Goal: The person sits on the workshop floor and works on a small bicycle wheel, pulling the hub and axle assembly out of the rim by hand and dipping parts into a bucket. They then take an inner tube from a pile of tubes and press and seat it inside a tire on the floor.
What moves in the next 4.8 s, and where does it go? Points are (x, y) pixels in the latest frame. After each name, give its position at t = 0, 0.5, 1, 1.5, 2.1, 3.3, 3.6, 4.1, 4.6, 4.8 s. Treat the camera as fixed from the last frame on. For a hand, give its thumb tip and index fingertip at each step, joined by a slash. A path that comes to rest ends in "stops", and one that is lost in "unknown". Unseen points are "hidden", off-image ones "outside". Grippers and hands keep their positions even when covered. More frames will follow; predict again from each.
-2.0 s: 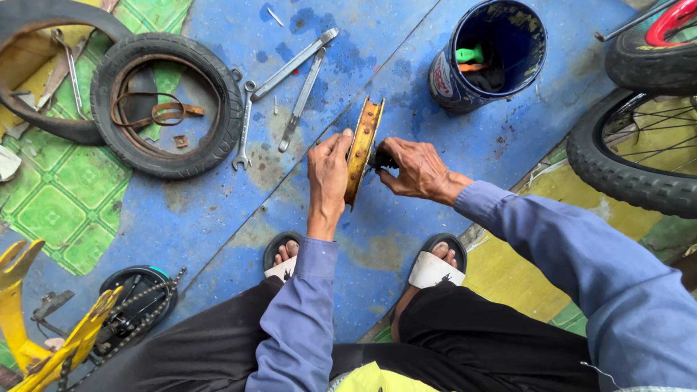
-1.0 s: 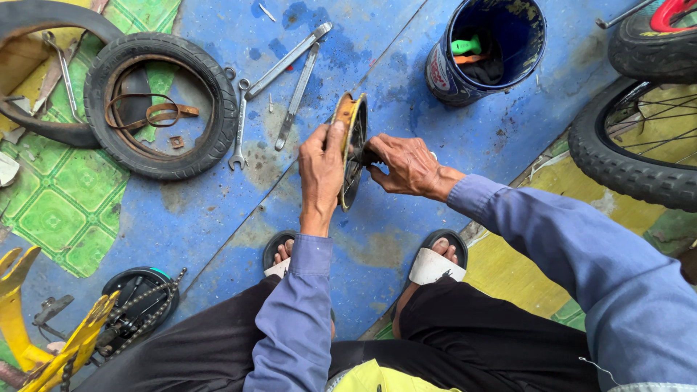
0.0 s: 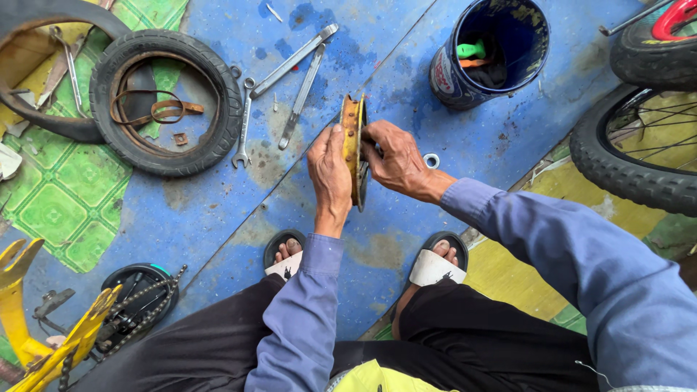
small yellow spoked bicycle wheel: (354, 150) (357, 154) (357, 162) (358, 153) (358, 152) (334, 158) (339, 164) (341, 159) (333, 159) (334, 161)
silver ring-shaped metal nut: (431, 161) (431, 161) (431, 161) (431, 161) (431, 161) (328, 150) (333, 158) (333, 154) (320, 154) (321, 157)
left hand: (335, 126)/(348, 145) (336, 133)/(348, 146) (340, 138)/(353, 155) (341, 130)/(354, 147) (337, 120)/(345, 144) (298, 137)/(313, 152) (299, 139)/(314, 154) (302, 136)/(319, 148) (292, 136)/(308, 146) (293, 137)/(301, 153)
right hand: (365, 145)/(364, 137) (369, 151)/(369, 144) (370, 160)/(370, 155) (369, 152)/(368, 146) (433, 135)/(437, 127) (335, 170)/(331, 140) (334, 173)/(330, 144) (334, 171)/(332, 144) (323, 170)/(318, 145) (324, 168)/(316, 145)

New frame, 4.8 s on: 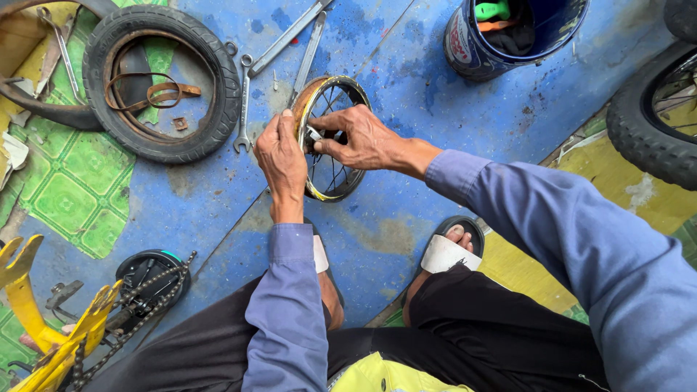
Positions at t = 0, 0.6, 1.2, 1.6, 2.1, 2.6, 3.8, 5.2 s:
small yellow spoked bicycle wheel: (330, 137) (330, 139) (332, 138) (333, 138) (333, 137) (336, 137) (335, 137) (360, 127)
left hand: (282, 111)/(293, 129) (285, 113)/(292, 130) (288, 110)/(297, 130) (290, 110)/(300, 126) (292, 109)/(302, 125) (294, 110)/(304, 125) (290, 109)/(300, 130) (331, 102)/(344, 113)
right hand: (319, 146)/(309, 119) (320, 144)/(310, 131) (324, 145)/(320, 133) (331, 141)/(327, 132) (333, 143)/(321, 128) (329, 144)/(323, 131) (320, 149)/(323, 116) (368, 130)/(362, 97)

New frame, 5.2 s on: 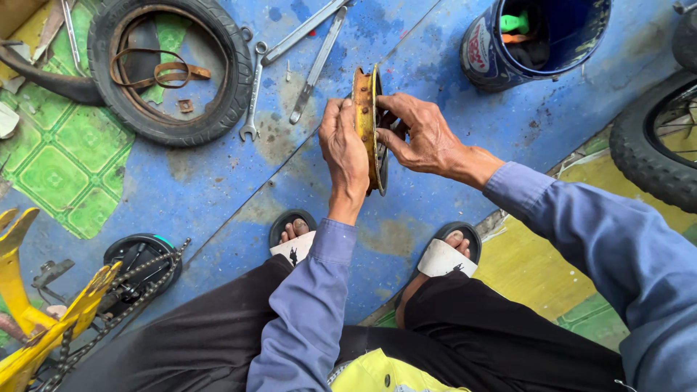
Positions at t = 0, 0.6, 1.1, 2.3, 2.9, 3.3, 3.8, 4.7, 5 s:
small yellow spoked bicycle wheel: (370, 131) (377, 131) (372, 132) (355, 132) (347, 133) stops
silver ring-shaped metal nut: hidden (390, 119) (382, 123) (358, 125) (337, 125) (333, 125) stops
left hand: (344, 104)/(355, 116) (359, 108)/(368, 117) (363, 101)/(360, 113) (330, 98)/(339, 122) (305, 96)/(322, 108) (303, 100)/(319, 113) (304, 100)/(318, 114) (304, 103)/(310, 119) (302, 102)/(313, 117)
right hand: (378, 134)/(374, 103) (386, 126)/(395, 119) (377, 127)/(386, 119) (360, 130)/(367, 111) (335, 142)/(336, 108) (331, 143)/(334, 114) (330, 144)/(335, 116) (335, 130)/(328, 119) (333, 129)/(334, 120)

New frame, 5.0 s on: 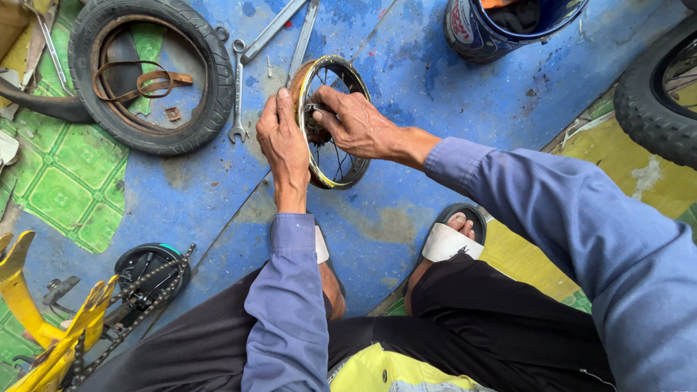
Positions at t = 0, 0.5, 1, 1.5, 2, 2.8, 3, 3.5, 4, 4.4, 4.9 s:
right hand: (316, 115)/(317, 105) (314, 126)/(319, 109) (311, 135)/(314, 111) (313, 134)/(315, 101) (315, 135)/(320, 100) (314, 136)/(308, 100) (308, 135)/(309, 97) (314, 132)/(310, 94) stops

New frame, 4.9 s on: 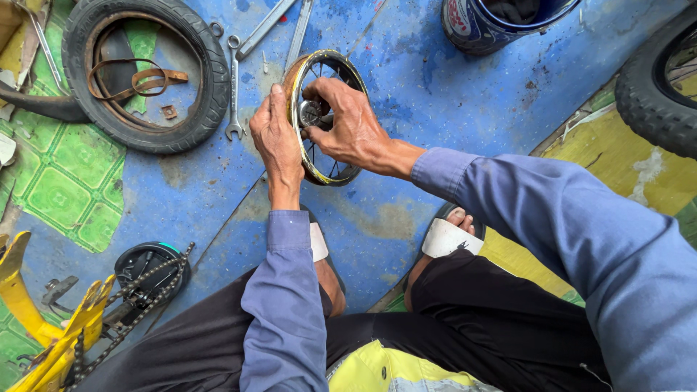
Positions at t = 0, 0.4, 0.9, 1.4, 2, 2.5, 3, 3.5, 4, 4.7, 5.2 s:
left hand: (275, 87)/(297, 95) (274, 88)/(297, 96) (272, 91)/(296, 98) (272, 89)/(297, 101) (275, 88)/(298, 99) (275, 89)/(297, 100) (277, 89)/(299, 99) (276, 88)/(298, 93) (275, 90)/(297, 100) (271, 97)/(296, 102) (267, 100)/(291, 100)
right hand: (311, 127)/(310, 95) (317, 130)/(304, 98) (319, 132)/(304, 102) (309, 131)/(306, 97) (312, 128)/(305, 98) (311, 129)/(302, 99) (311, 132)/(303, 101) (310, 133)/(306, 98) (304, 133)/(306, 93) (309, 138)/(301, 102) (304, 140)/(305, 110)

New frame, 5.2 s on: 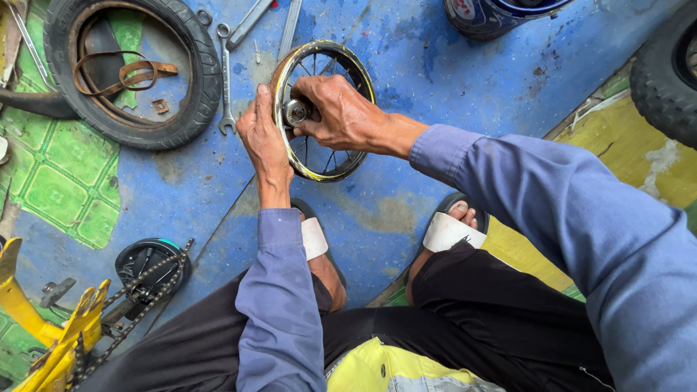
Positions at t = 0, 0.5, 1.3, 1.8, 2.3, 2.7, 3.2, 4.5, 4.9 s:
small yellow spoked bicycle wheel: (321, 111) (322, 110) (321, 110) (324, 110) (347, 106) (353, 103) (366, 89) (359, 108) (348, 111)
silver ring-shaped metal nut: (296, 111) (295, 111) (326, 99) (322, 116) (342, 116) (353, 115) (375, 118) (368, 110) (365, 96)
left hand: (260, 90)/(286, 89) (260, 87)/(289, 95) (264, 89)/(293, 102) (266, 86)/(293, 95) (300, 73)/(319, 91) (301, 80)/(326, 114) (326, 79)/(350, 112) (335, 79)/(340, 104) (317, 68)/(333, 85)
right hand: (299, 130)/(299, 99) (303, 121)/(310, 104) (326, 96)/(317, 73) (332, 112)/(316, 100) (349, 108)/(338, 101) (361, 110)/(352, 102) (380, 111)/(370, 106) (374, 108)/(365, 94) (372, 98)/(365, 76)

